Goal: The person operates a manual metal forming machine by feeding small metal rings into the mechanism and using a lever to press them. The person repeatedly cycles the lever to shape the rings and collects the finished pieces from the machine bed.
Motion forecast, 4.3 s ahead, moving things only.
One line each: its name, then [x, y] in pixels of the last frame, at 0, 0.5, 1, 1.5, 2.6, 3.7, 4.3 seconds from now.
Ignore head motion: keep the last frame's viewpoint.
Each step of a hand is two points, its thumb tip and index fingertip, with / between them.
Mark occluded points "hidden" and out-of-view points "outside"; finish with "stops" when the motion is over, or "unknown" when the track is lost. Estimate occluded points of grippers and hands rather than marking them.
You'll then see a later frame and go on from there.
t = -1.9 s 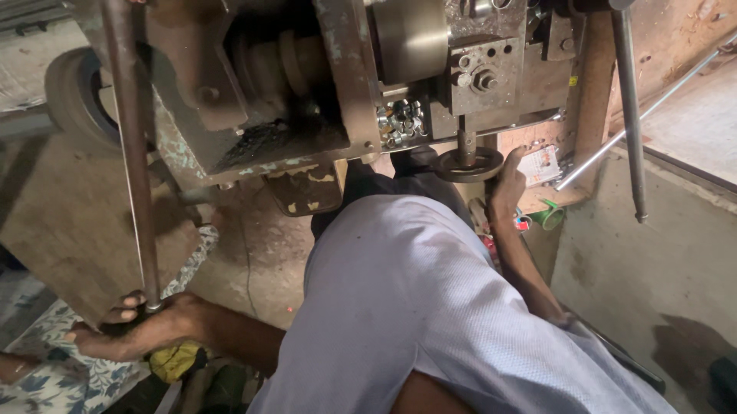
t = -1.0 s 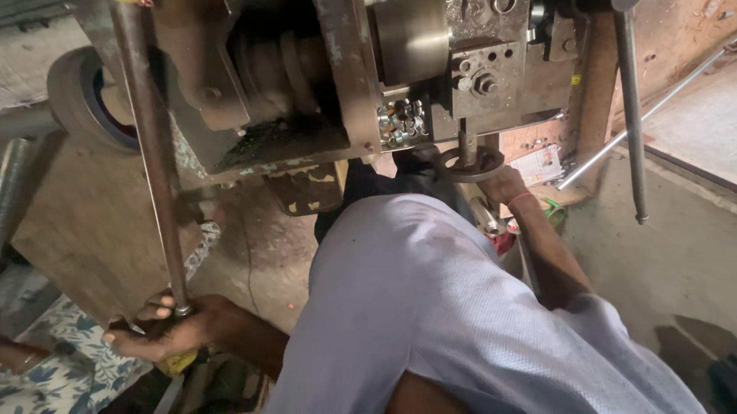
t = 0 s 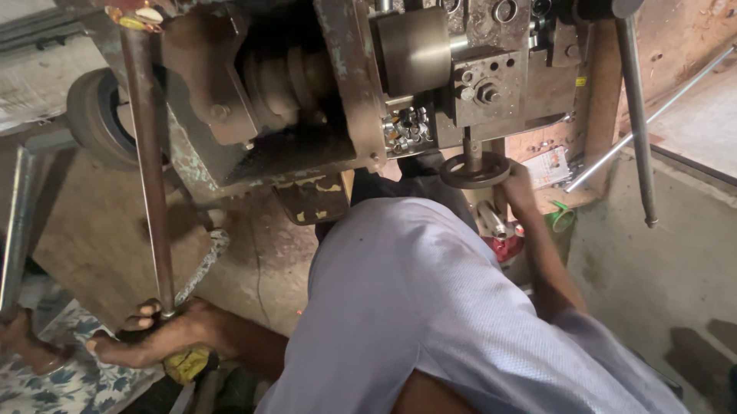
long metal lever: [151, 163] [148, 161] [150, 162] [149, 162] [165, 163] [150, 164] [163, 179]
left hand: [87, 348]/[116, 330] [86, 347]/[116, 326] [88, 349]/[107, 322] [87, 347]/[97, 323] [157, 337]/[126, 339] [87, 347]/[111, 321] [134, 332]/[108, 339]
right hand: [493, 172]/[486, 163] [521, 161]/[488, 165] [501, 165]/[481, 185] [474, 200]/[467, 200] [450, 177]/[456, 166] [525, 160]/[490, 164] [487, 170]/[479, 164]

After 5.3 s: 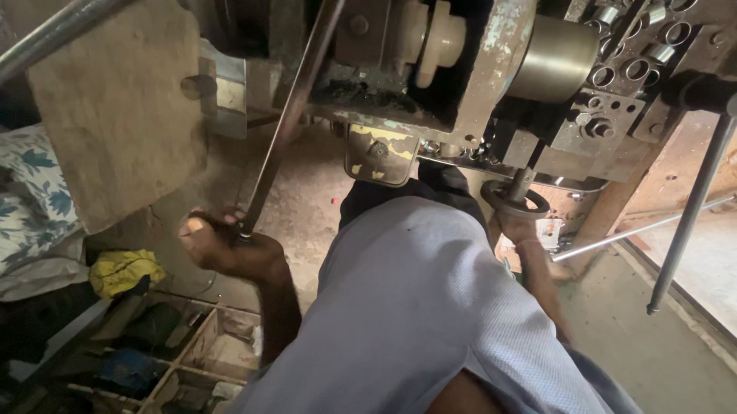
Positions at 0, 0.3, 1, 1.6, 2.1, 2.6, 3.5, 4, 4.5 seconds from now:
long metal lever: [290, 115] [285, 119] [241, 68] [230, 56] [230, 57] [231, 58] [240, 68] [234, 62] [238, 60]
left hand: [193, 226]/[210, 219] [188, 229]/[202, 216] [122, 237]/[111, 207] [114, 224]/[117, 191] [102, 225]/[126, 195] [100, 210]/[113, 188] [110, 223]/[134, 202] [103, 221]/[135, 203] [102, 213]/[125, 195]
right hand: [496, 205]/[486, 190] [484, 197]/[486, 188] [492, 218]/[496, 211] [560, 215]/[525, 209] [570, 213]/[531, 230] [514, 205]/[519, 196] [518, 229]/[513, 217] [564, 218]/[530, 208] [489, 209]/[490, 203]

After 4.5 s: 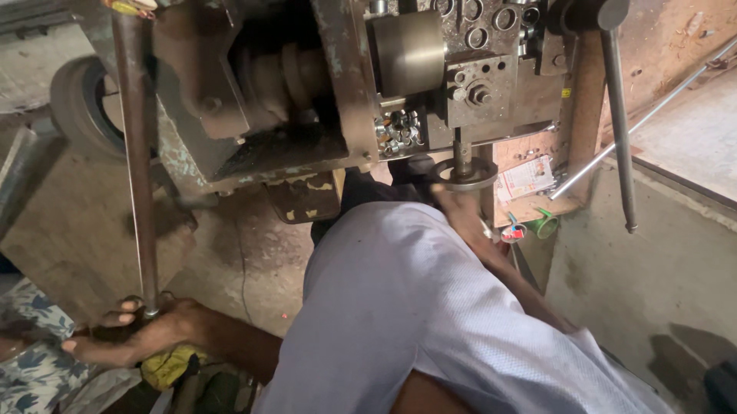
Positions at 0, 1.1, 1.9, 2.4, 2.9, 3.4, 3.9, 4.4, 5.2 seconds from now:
long metal lever: [138, 161] [130, 161] [132, 160] [127, 161] [133, 159] [130, 159] [132, 156] [129, 157] [122, 158]
left hand: [67, 349]/[86, 323] [60, 354]/[88, 329] [66, 354]/[98, 330] [60, 354]/[84, 328] [94, 341]/[89, 338] [59, 353]/[81, 330] [67, 350]/[91, 325] [63, 348]/[86, 325] [54, 353]/[77, 326]
right hand: [436, 187]/[438, 180] [481, 182]/[472, 171] [496, 165]/[503, 155] [475, 172]/[471, 165] [452, 178]/[449, 171] [439, 186]/[442, 180] [515, 161]/[479, 170] [423, 181]/[432, 169] [434, 180]/[434, 175]

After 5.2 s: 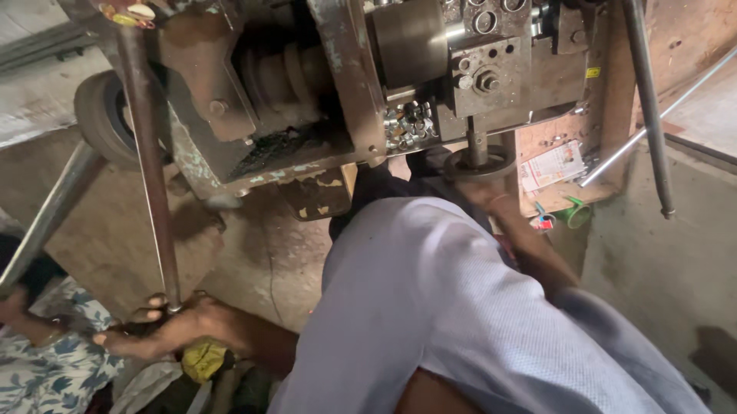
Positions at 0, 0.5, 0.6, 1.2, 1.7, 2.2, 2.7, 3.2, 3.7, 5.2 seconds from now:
right hand: [453, 173]/[454, 167] [457, 181]/[454, 184] [506, 161]/[482, 162] [515, 164]/[490, 171] [474, 193]/[472, 193] [453, 186]/[452, 170] [478, 168]/[470, 174] [536, 147]/[505, 174] [495, 158]/[488, 149] [532, 148]/[496, 158]

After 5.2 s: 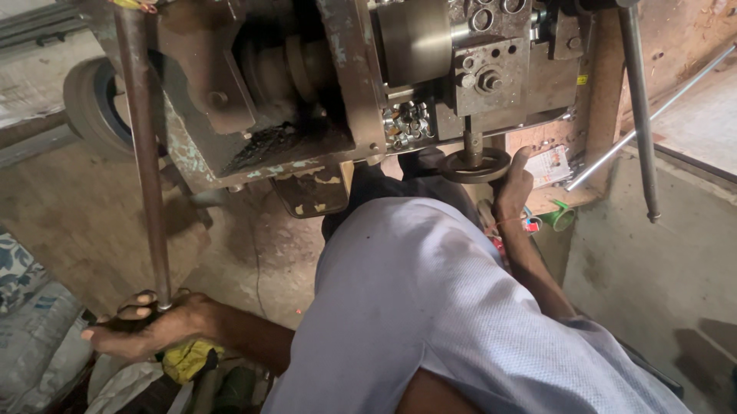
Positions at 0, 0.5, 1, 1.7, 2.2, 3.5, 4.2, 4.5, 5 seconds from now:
left hand: [86, 340]/[111, 315] [88, 336]/[110, 310] [144, 319]/[107, 332] [87, 339]/[103, 312] [87, 340]/[117, 318] [89, 339]/[109, 314] [88, 342]/[114, 319] [90, 340]/[104, 313] [93, 337]/[99, 310]
right hand: [528, 151]/[492, 161] [440, 172]/[447, 168] [465, 171]/[460, 161] [453, 181]/[453, 176] [529, 150]/[494, 159] [443, 185]/[448, 176] [520, 153]/[488, 152] [528, 153]/[492, 160] [442, 169]/[449, 163]

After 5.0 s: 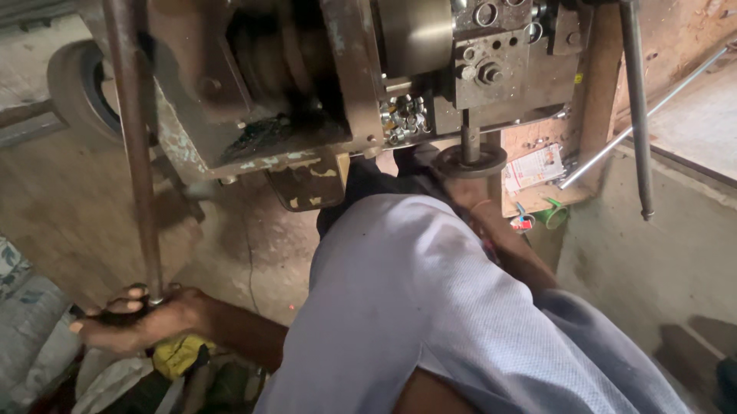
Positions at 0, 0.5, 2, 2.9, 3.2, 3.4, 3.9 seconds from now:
long metal lever: [137, 151] [148, 155] [132, 154] [154, 154] [138, 153] [131, 152] [133, 146]
left hand: [79, 334]/[85, 306] [108, 328]/[92, 323] [75, 343]/[93, 314] [118, 339]/[86, 333] [69, 338]/[102, 315] [66, 339]/[87, 315] [64, 333]/[92, 309]
right hand: [437, 166]/[443, 160] [463, 172]/[452, 159] [525, 143]/[492, 167] [464, 169]/[456, 158] [460, 186]/[467, 158] [454, 165]/[457, 156] [522, 154]/[484, 154]

